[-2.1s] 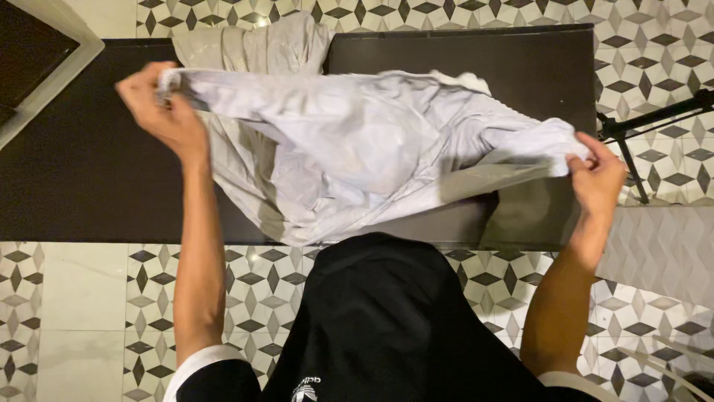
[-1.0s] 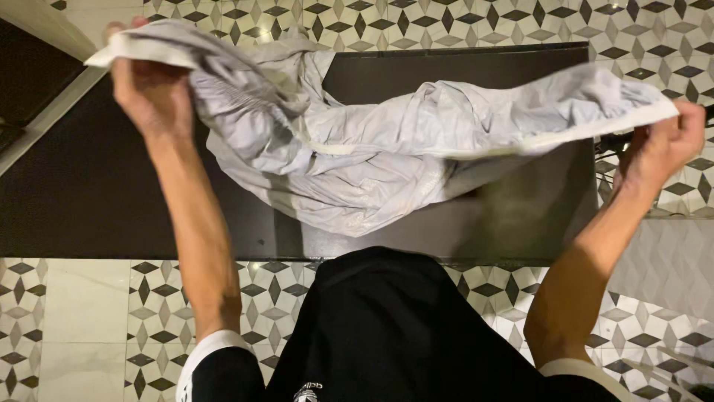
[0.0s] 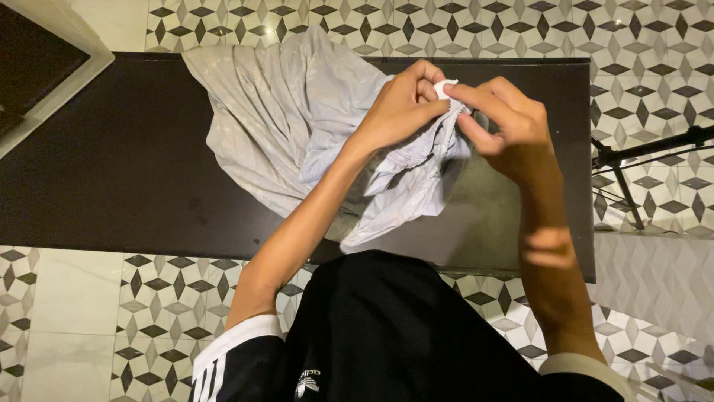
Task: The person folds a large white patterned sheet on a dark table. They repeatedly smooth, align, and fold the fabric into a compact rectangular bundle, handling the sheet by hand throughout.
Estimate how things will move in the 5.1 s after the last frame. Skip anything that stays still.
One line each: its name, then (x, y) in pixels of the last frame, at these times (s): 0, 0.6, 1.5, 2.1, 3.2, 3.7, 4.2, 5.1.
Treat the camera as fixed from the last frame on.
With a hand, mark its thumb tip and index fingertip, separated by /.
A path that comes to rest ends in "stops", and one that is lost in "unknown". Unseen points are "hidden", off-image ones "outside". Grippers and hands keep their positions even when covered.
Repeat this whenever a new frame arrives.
white patterned fitted sheet: (329, 128) (330, 130) (346, 133) (356, 120) (385, 120) (405, 128) (406, 129) (399, 133)
left hand: (442, 106)/(439, 90) (433, 117)/(443, 87) (271, 138)/(261, 119) (287, 182)/(286, 162) (373, 180)/(375, 168) (355, 173)/(354, 167) (275, 144)/(276, 138) (343, 177)/(347, 169)
right hand: (460, 114)/(451, 88) (463, 98)/(471, 85) (463, 69)/(450, 55) (519, 27)/(519, 23) unknown

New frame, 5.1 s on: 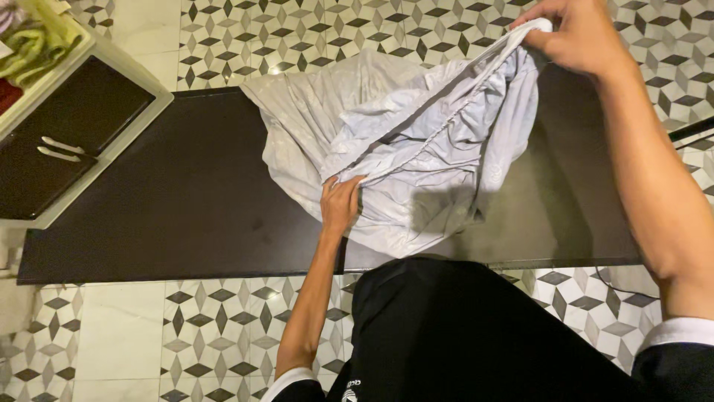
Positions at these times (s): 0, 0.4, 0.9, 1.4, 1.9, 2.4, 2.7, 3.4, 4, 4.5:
white patterned fitted sheet: (407, 140) (409, 140) (410, 145) (388, 157) (346, 158) (341, 158) (339, 155) (367, 132) (349, 150) (347, 149)
left hand: (358, 187)/(361, 179) (341, 207)/(334, 207) (294, 207)/(284, 208) (304, 211)/(294, 199) (402, 142)/(389, 124) (397, 136)/(387, 122) (390, 128)/(388, 123) (373, 149)/(365, 139) (322, 145)/(318, 141) (293, 189)/(290, 185)
right hand: (529, 38)/(521, 30) (560, 12)/(564, 6) (580, 15)/(581, 4) (485, 85)/(472, 74) (412, 126)/(399, 116) (405, 130)/(396, 112) (406, 130)/(399, 113) (397, 136)/(399, 128) (399, 130)/(392, 117) (430, 94)/(426, 91)

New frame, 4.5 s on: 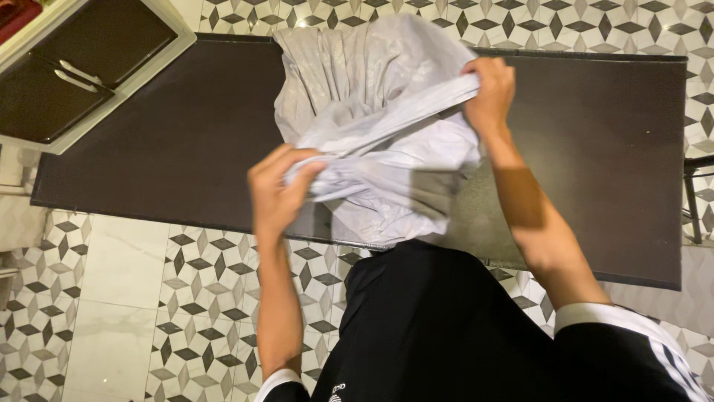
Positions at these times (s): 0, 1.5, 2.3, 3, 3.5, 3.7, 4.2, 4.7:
white patterned fitted sheet: (374, 128) (346, 129) (355, 142) (358, 128) (348, 137) (351, 119) (377, 129) (362, 136)
left hand: (314, 165)/(310, 161) (394, 190)/(395, 184) (113, 282)/(117, 276) (409, 187)/(389, 146) (403, 163)/(399, 161) (352, 138)/(354, 138) (216, 140)/(220, 151) (370, 186)/(348, 149)
right hand: (469, 80)/(466, 75) (420, 175)/(411, 161) (536, 109)/(537, 108) (471, 144)/(481, 121) (472, 140)/(479, 115) (499, 135)/(515, 112) (592, 145)/(598, 138) (538, 187)/(548, 163)

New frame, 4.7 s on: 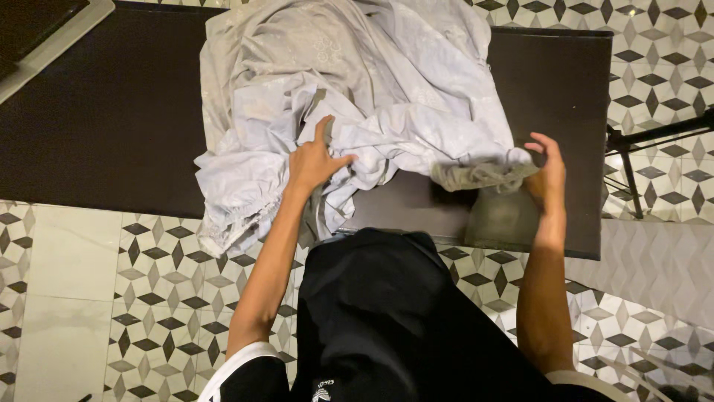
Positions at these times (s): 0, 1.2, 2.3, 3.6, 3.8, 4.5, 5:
white patterned fitted sheet: (340, 106) (392, 65) (387, 86) (391, 76) (398, 69) (400, 86) (403, 86)
left hand: (351, 160)/(326, 120) outside (340, 164)/(337, 149) (269, 169)/(267, 160) (267, 178)/(263, 169) (328, 190)/(323, 182) (345, 188)/(342, 176)
right hand: (522, 159)/(533, 133) (667, 65)/(685, 38) (394, 151)/(390, 168) (436, 112)/(432, 113) (412, 131)/(412, 137) (379, 127)/(369, 120) (394, 133)/(377, 130)

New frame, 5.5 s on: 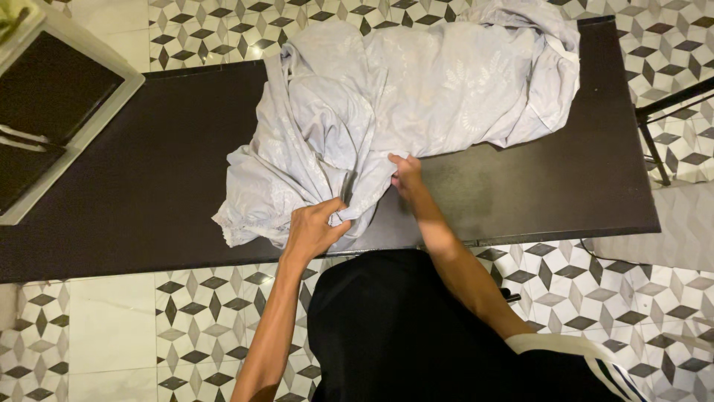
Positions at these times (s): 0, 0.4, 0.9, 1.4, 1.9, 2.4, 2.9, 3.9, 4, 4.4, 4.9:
white patterned fitted sheet: (385, 112) (383, 112) (386, 110) (378, 115) (376, 109) (366, 107) (360, 116) (375, 125) (371, 126) (376, 131) (379, 134)
left hand: (347, 220)/(343, 210) (341, 230)/(337, 217) (237, 227)/(234, 226) (314, 208)/(300, 203) (300, 194)/(291, 196) (201, 196)/(196, 205) (212, 162)/(175, 144) (241, 205)/(240, 216) (220, 202)/(225, 217) (224, 194)/(226, 215) (195, 202)/(199, 224)
right hand: (389, 156)/(390, 153) (407, 146)/(402, 145) (498, 135)/(490, 134) (394, 188)/(394, 172) (367, 197)/(365, 186) (397, 137)/(388, 122) (408, 131)/(403, 126) (391, 171)/(391, 157) (390, 173)/(389, 158) (400, 184)/(402, 168) (441, 176)/(447, 158)

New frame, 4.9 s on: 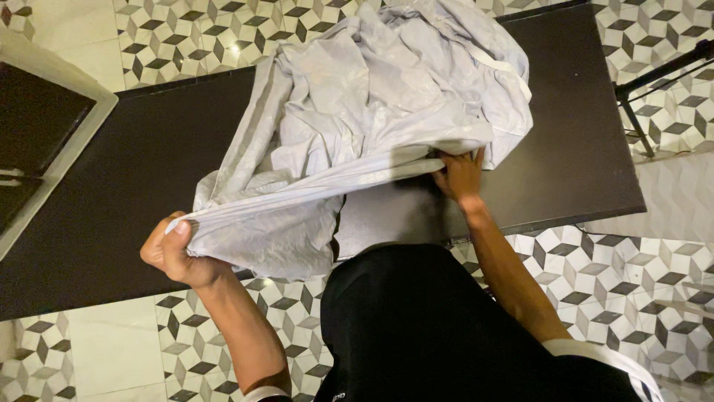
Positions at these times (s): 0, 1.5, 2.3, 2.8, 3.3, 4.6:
white patterned fitted sheet: (368, 134) (403, 160) (379, 177) (379, 175) (387, 120) (385, 148)
left hand: (182, 227)/(189, 249) (277, 173)/(274, 171) (389, 211)/(389, 200) (385, 197)/(380, 187) (258, 104)/(257, 104) (286, 184)/(273, 177)
right hand: (434, 169)/(439, 151) (535, 173)/(541, 166) (478, 235)/(479, 212) (519, 183)/(521, 168) outside (572, 150)/(620, 138)

